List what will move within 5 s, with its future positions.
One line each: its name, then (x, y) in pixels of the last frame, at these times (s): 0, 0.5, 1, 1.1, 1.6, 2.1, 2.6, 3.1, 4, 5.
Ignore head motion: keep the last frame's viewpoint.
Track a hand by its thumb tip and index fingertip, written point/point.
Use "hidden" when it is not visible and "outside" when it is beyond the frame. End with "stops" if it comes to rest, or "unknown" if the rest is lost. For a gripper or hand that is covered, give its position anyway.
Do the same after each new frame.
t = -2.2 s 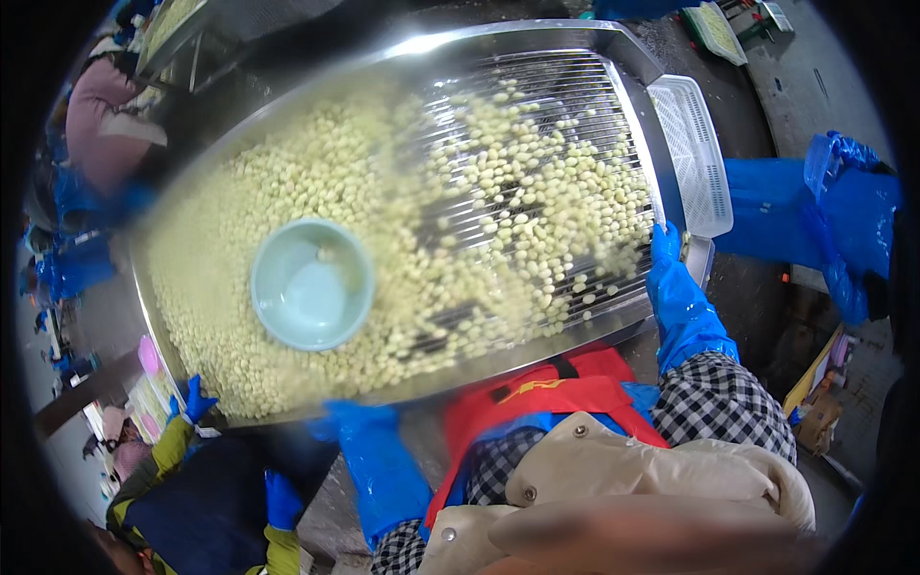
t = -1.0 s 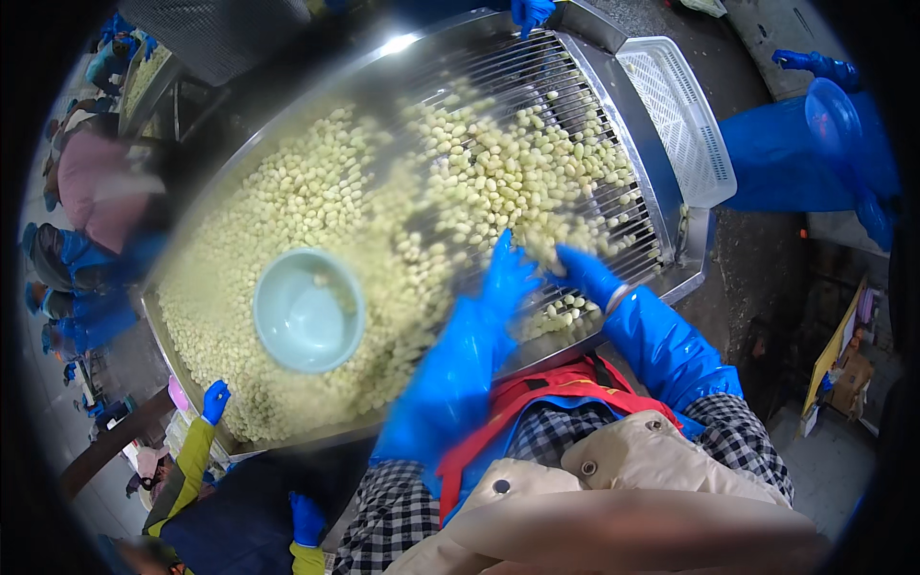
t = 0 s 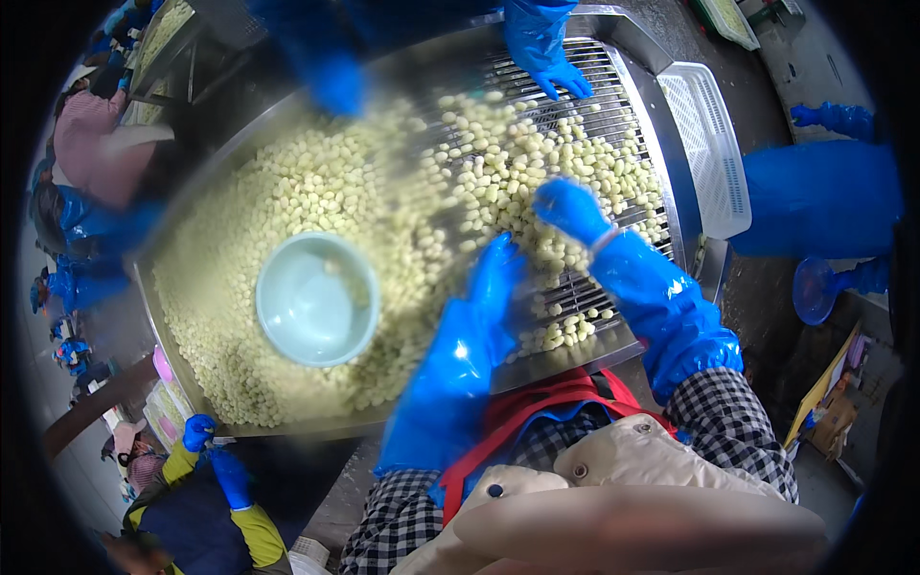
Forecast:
handful of peeled garlic cloves: hidden hidden hidden hidden hidden hidden (508, 270) (506, 275) (498, 280) (491, 290)
left hand: (504, 239)/(511, 233) (517, 250)/(521, 239) (522, 251)/(535, 244) (515, 250)/(528, 245) (500, 247)/(516, 239) (509, 256)/(517, 251) (498, 249)/(515, 244) (505, 257)/(515, 250) (493, 261)/(515, 258) (483, 272)/(495, 266)
right hand: (534, 208)/(537, 202) (535, 197)/(536, 194) (520, 165)/(518, 159) (520, 170)/(519, 165) (538, 144)/(539, 138) (567, 138)/(575, 131) (537, 228)/(532, 211) (533, 241)/(535, 226) (505, 281)/(500, 262) (601, 206)/(614, 179)

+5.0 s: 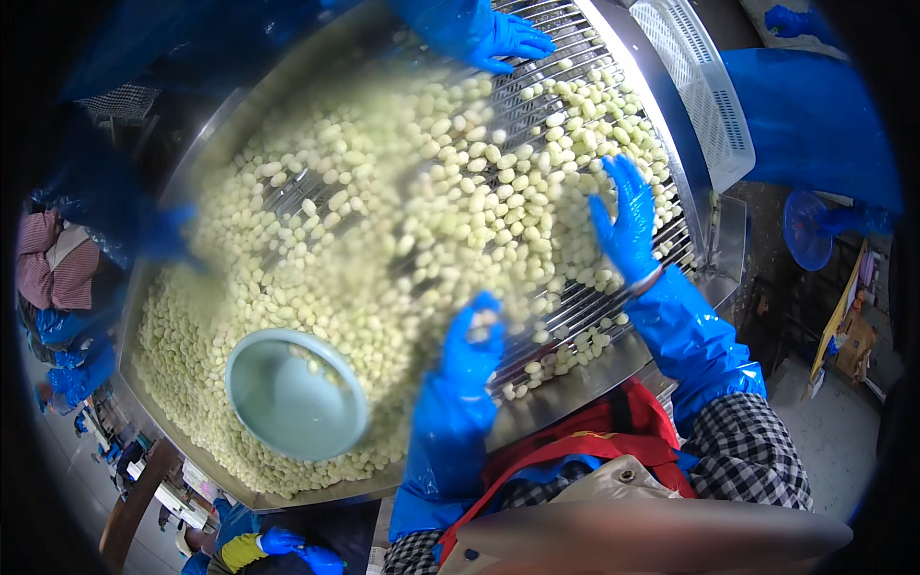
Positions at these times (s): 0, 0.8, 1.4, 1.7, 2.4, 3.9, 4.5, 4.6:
left hand: (466, 308)/(478, 296) (320, 391)/(307, 370) (489, 301)/(440, 267) (550, 283)/(511, 240) (461, 353)/(439, 329) (359, 352)/(326, 342) (425, 279)/(381, 254) (417, 272)/(372, 251)
right hand: (594, 197)/(607, 161) (651, 182)/(664, 165) (648, 221)/(661, 205) (551, 283)/(570, 246) (587, 137)/(582, 114) (316, 354)/(312, 320) (476, 318)/(449, 284) (468, 299)/(440, 265)

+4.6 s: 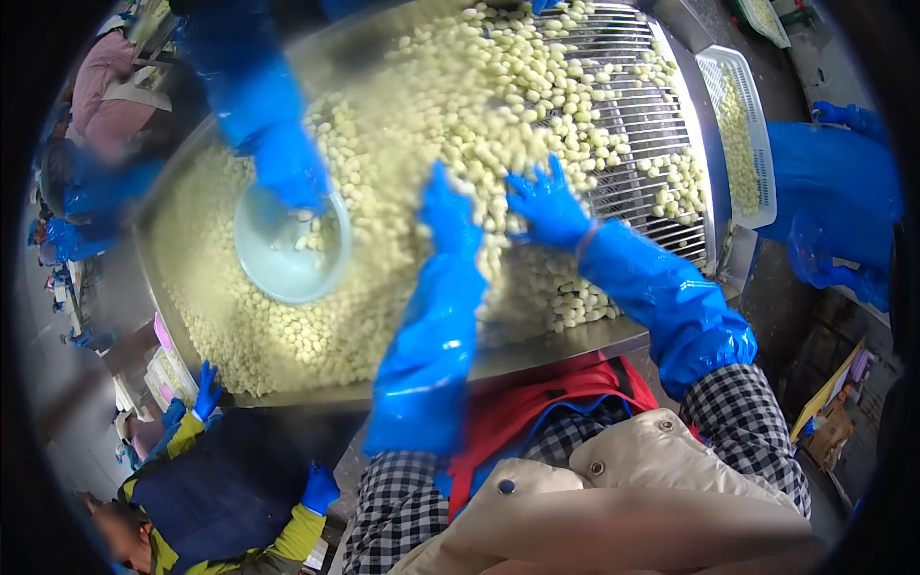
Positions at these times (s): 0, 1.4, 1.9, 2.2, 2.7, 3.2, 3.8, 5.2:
handful of peeled garlic cloves: hidden hidden hidden hidden hidden (487, 278) (472, 290) (495, 329)
left hand: (475, 197)/(443, 167) (523, 276)/(524, 263) (495, 272)/(504, 260) (490, 260)/(503, 247) (490, 270)/(500, 257) (488, 278)/(489, 255) (463, 272)/(475, 259) (497, 316)/(508, 305)
right hand: (512, 233)/(499, 194) (544, 225)/(544, 219) (521, 194)/(523, 190) (501, 230)/(499, 223) (497, 195)/(489, 193) (477, 245)/(472, 228) (493, 294)/(485, 286) (542, 276)/(536, 276)

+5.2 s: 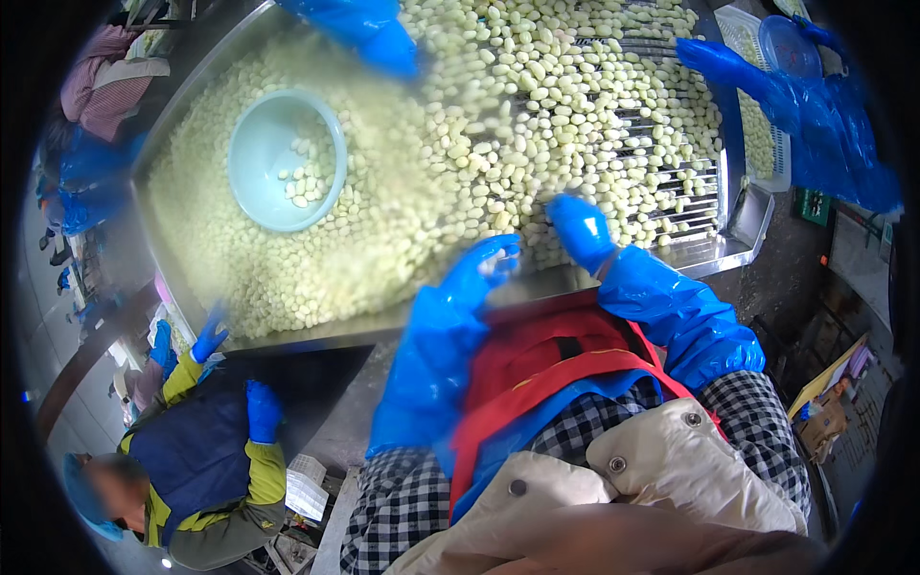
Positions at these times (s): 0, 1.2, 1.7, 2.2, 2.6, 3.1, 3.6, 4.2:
handful of peeled garlic cloves: (497, 263) (466, 267) (474, 264) (350, 211) hidden hidden hidden hidden
handful of peeled garlic cloves: hidden hidden hidden hidden hidden hidden (645, 186) (634, 215)
left hand: (499, 249)/(511, 238) (471, 256)/(482, 237) (467, 245)/(485, 233) (321, 205)/(352, 174) (419, 233)/(436, 215) (551, 225)/(555, 210) (643, 182)/(644, 172) (628, 194)/(641, 195)
right hand: (548, 210)/(542, 210) (504, 220)/(505, 220) (499, 208)/(501, 203) (452, 237)/(442, 198) (684, 184)/(690, 172) (655, 130)/(661, 131) (654, 187)/(649, 170) (680, 178)/(679, 161)

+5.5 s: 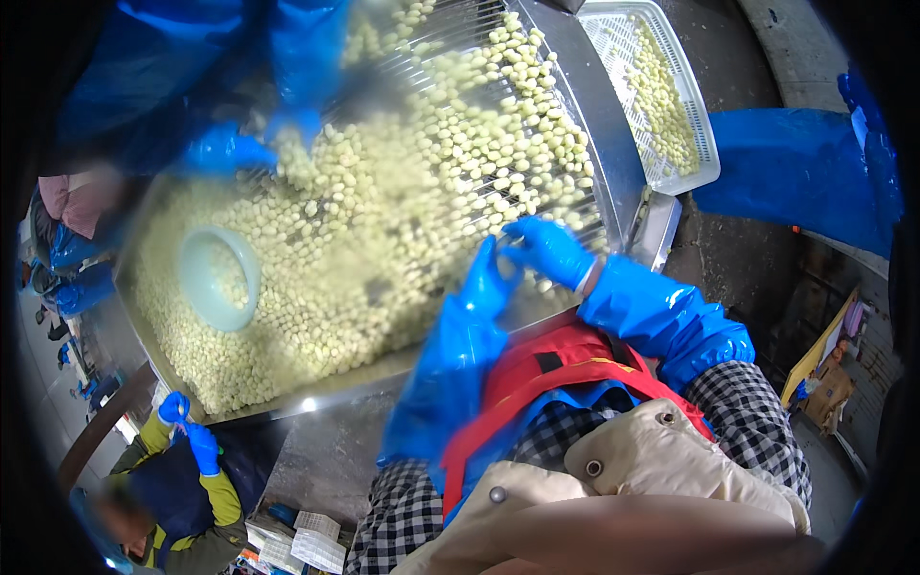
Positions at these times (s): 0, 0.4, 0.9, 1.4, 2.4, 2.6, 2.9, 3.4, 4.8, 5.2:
handful of peeled garlic cloves: (506, 264) (481, 274) (485, 281) (488, 266) (482, 270) (461, 278) (393, 305) hidden hidden hidden
left hand: (500, 246)/(511, 231) (482, 246)/(496, 231) (481, 256)/(494, 241) (475, 241)/(492, 231) (471, 247)/(488, 230) (455, 258)/(464, 239) (375, 277)/(383, 260) (267, 321)/(265, 299) (408, 286)/(417, 270) (398, 295)/(408, 279)
right hand: (510, 254)/(508, 232) (523, 233)/(511, 211) (542, 109)/(543, 104) (507, 226)/(507, 206) (528, 169)/(523, 153) (536, 165)/(536, 148) (501, 168)/(491, 139) (586, 168)/(594, 146) (477, 249)/(477, 227) (428, 197)/(420, 184)

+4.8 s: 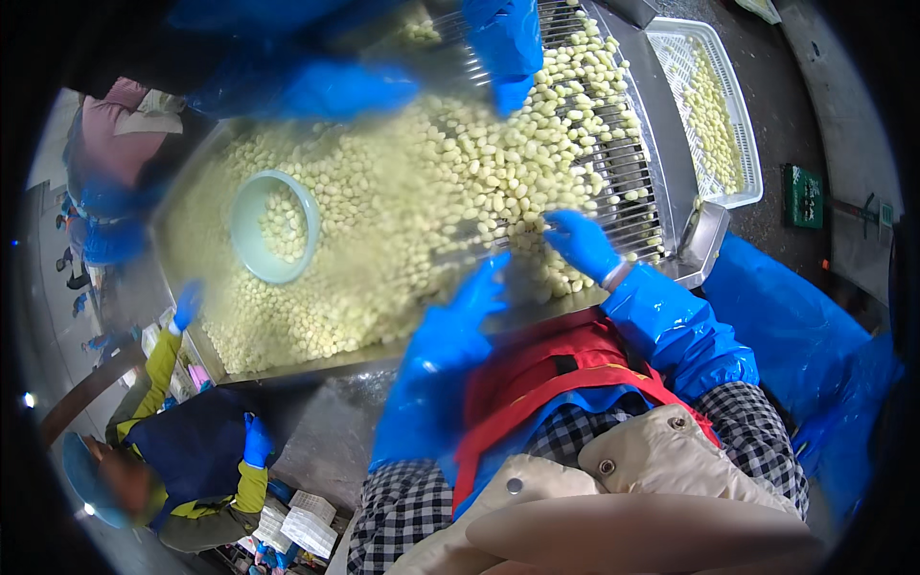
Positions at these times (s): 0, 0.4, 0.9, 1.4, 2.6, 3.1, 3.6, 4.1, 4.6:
handful of peeled garlic cloves: hidden hidden hidden hidden (445, 260) (450, 272) (439, 275) (439, 279) hidden
left hand: (467, 264)/(475, 251) (455, 272)/(464, 258) (438, 278)/(450, 263) (450, 247)/(468, 240) (436, 244)/(454, 237) (446, 251)/(463, 244) (441, 263)/(451, 245) (441, 272)/(451, 255) (450, 289)/(459, 281)
right hand: (538, 237)/(540, 216) (494, 181)/(489, 168) (492, 175)/(501, 171) (470, 175)/(484, 160) (446, 227)/(460, 222) (482, 170)/(492, 169) (533, 236)/(542, 210) (540, 196)/(535, 178) (596, 246)/(609, 247)

